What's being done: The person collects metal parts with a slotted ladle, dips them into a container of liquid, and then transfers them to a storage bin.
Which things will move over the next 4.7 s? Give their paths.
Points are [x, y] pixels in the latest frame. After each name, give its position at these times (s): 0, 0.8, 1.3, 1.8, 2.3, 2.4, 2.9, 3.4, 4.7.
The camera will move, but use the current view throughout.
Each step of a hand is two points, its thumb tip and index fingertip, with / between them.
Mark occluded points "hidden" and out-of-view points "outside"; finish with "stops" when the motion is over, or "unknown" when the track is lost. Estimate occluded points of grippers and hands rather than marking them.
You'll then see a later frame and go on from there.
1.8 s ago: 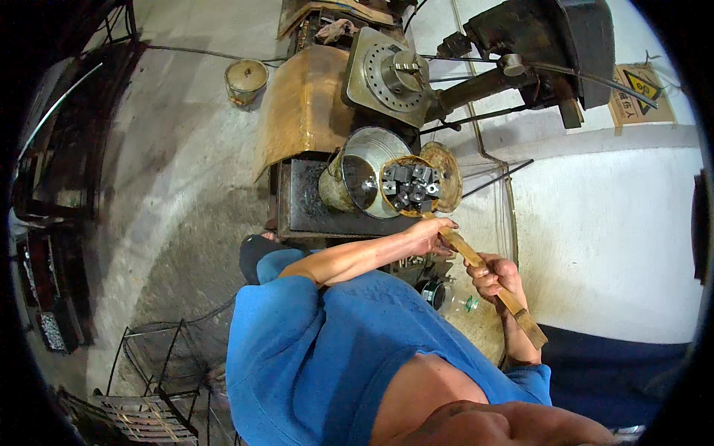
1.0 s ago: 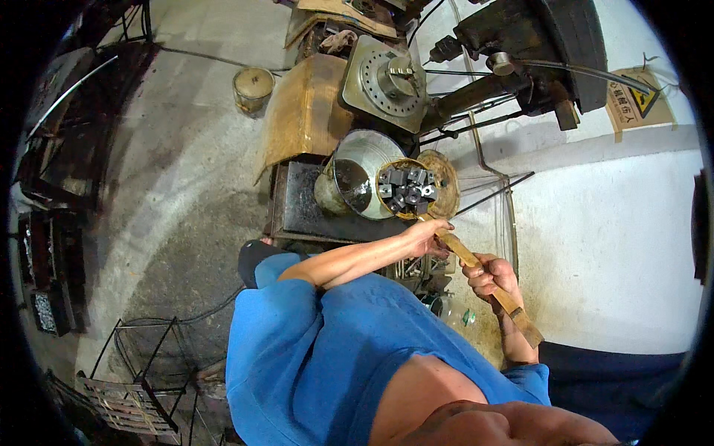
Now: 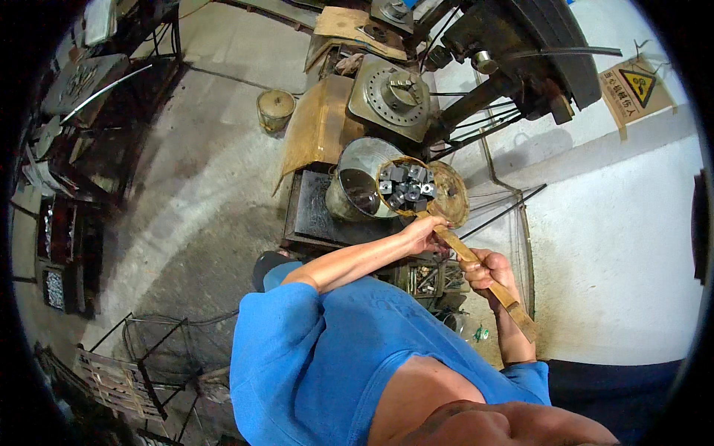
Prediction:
woven bamboo ladle with long handle: [443, 233] [441, 228] [355, 202] [177, 188] [84, 208] [79, 213] [41, 217] [39, 222] [41, 227]
pile of square metal parts: [406, 186] [405, 178] [302, 157] [134, 191] [66, 229] [63, 232] [35, 233] hidden hidden
left hand: [445, 221]/[451, 226] [444, 215]/[449, 220] [375, 182]/[385, 183] [183, 175]/[194, 171] [94, 268]/[103, 263] [96, 309]/[102, 304] [86, 349]/[90, 348] [108, 357]/[111, 356] [98, 345]/[104, 347]
right hand: [486, 262]/[462, 256] [487, 261]/[463, 256] [428, 237]/[396, 226] [191, 176]/[179, 191] [90, 187]/[92, 198] [82, 195]/[85, 206] [41, 207]/[43, 208] [50, 224]/[51, 220] [53, 220]/[53, 214]

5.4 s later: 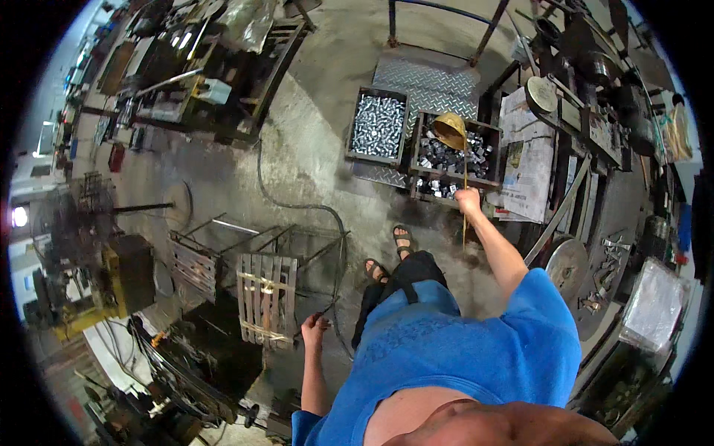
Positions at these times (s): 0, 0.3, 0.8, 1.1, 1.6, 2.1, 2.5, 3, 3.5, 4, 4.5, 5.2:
woven bamboo ladle with long handle: [464, 159] [425, 178] [279, 253] [271, 194] [201, 255] [201, 341] [210, 363] [215, 371] [225, 390] [234, 420] [227, 439] [227, 437]
left hand: [321, 319]/[321, 314] [329, 349]/[330, 345] [342, 394]/[342, 391] [359, 405]/[359, 402] [341, 413]/[340, 409] [343, 430]/[342, 426] [319, 444]/[319, 442] [255, 445]/[252, 443] [196, 417]/[192, 413] [190, 387]/[182, 378] [189, 376]/[186, 372] [181, 374]/[180, 372]
right hand: [459, 191]/[461, 196] [435, 204]/[433, 205] [311, 274]/[312, 275] [304, 219]/[307, 207] [233, 275]/[238, 272] [214, 352]/[220, 351] [229, 374]/[231, 366] [239, 383]/[242, 379] [253, 407]/[252, 406] [255, 443]/[253, 439] outside outside

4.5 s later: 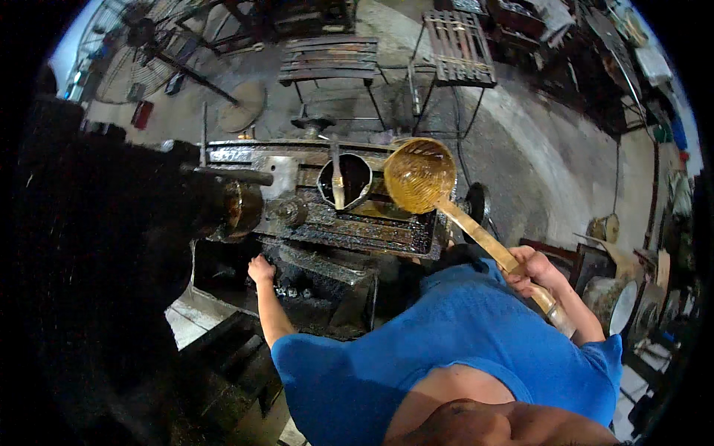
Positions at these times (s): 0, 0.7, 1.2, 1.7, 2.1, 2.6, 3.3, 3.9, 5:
woven bamboo ladle with long handle: [463, 221] [461, 217] [471, 228] [470, 223] [469, 227] [470, 227] [475, 226] [469, 227] [475, 229]
handful of dark metal blocks: hidden hidden [380, 221] [420, 194] [419, 192] [419, 192] [420, 203] hidden hidden
left hand: [267, 265]/[262, 260] [254, 258]/[253, 254] [372, 234]/[371, 213] [264, 262]/[251, 256] [283, 277]/[278, 273] [275, 269]/[272, 270] [378, 210]/[370, 199] [271, 273]/[262, 259] [319, 266]/[293, 264]
right hand: [520, 274]/[506, 268] [519, 275]/[498, 262] [536, 262]/[509, 260] [544, 260]/[517, 259] [541, 270]/[515, 269] [542, 270]/[515, 269] [543, 253]/[516, 255] [543, 266]/[516, 266] [539, 263]/[514, 264]

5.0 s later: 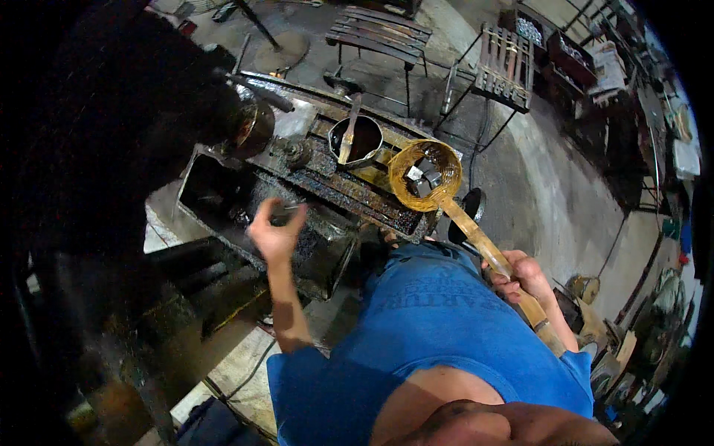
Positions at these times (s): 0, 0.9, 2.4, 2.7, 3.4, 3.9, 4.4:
handful of dark metal blocks: hidden hidden hidden [244, 201] [417, 168] [419, 162] [420, 159]
left hand: [305, 207]/[282, 198] [247, 207]/[238, 202] [241, 201]/[240, 199] [245, 208]/[237, 199] [340, 180]/[340, 166] [253, 213]/[248, 209] [249, 213]/[243, 212]
right hand: [513, 272]/[489, 266] [513, 274]/[489, 268] [505, 287]/[484, 274] [509, 275]/[488, 267] [513, 261]/[491, 258] [510, 274]/[486, 268] [502, 281]/[482, 271]

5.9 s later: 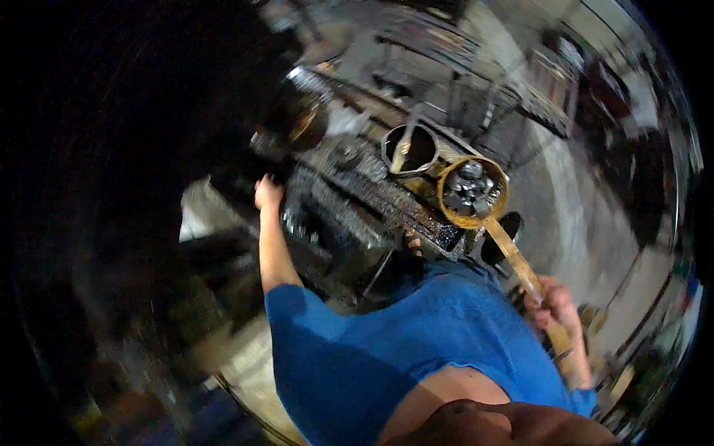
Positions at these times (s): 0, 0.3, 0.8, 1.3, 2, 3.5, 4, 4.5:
left hand: [276, 189]/[267, 179] [280, 187]/[271, 184] [292, 210]/[286, 202] [297, 228]/[293, 210] [294, 228]/[294, 212] [299, 220]/[297, 199] [303, 221]/[296, 197] [286, 211]/[282, 205]

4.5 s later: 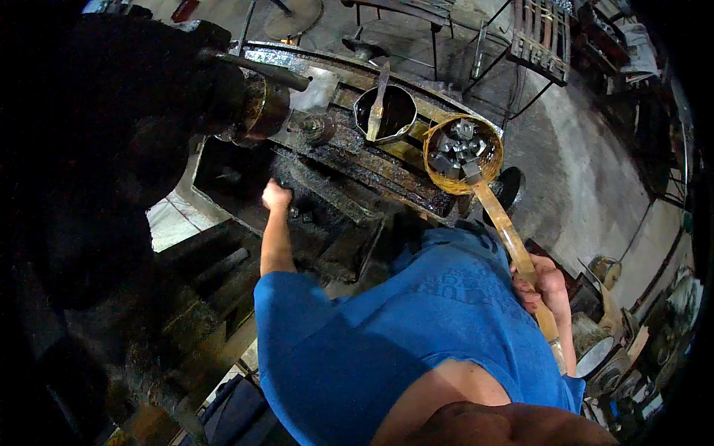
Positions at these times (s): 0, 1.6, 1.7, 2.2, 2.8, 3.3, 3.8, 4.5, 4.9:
woven bamboo ladle with long handle: [492, 205] [505, 216] [499, 213] [496, 205] [491, 204] [493, 203] [494, 204] [499, 212] [498, 213]
handful of dark metal blocks: hidden hidden hidden hidden hidden hidden hidden [272, 180] [422, 157]
left hand: [278, 186]/[274, 180] [464, 177]/[462, 147] [462, 174]/[457, 145] [281, 184]/[268, 189] [282, 190]/[276, 189] [274, 183]/[273, 182] [280, 180]/[279, 173] [280, 181]/[270, 178] [409, 164]/[413, 146]
right hand: [539, 284]/[517, 270] [548, 263]/[525, 259] [549, 261]/[526, 257] [549, 271]/[525, 260] [542, 278]/[520, 266] [546, 276]/[524, 264] [547, 271]/[524, 262] [540, 274]/[519, 263] [541, 266]/[521, 259]

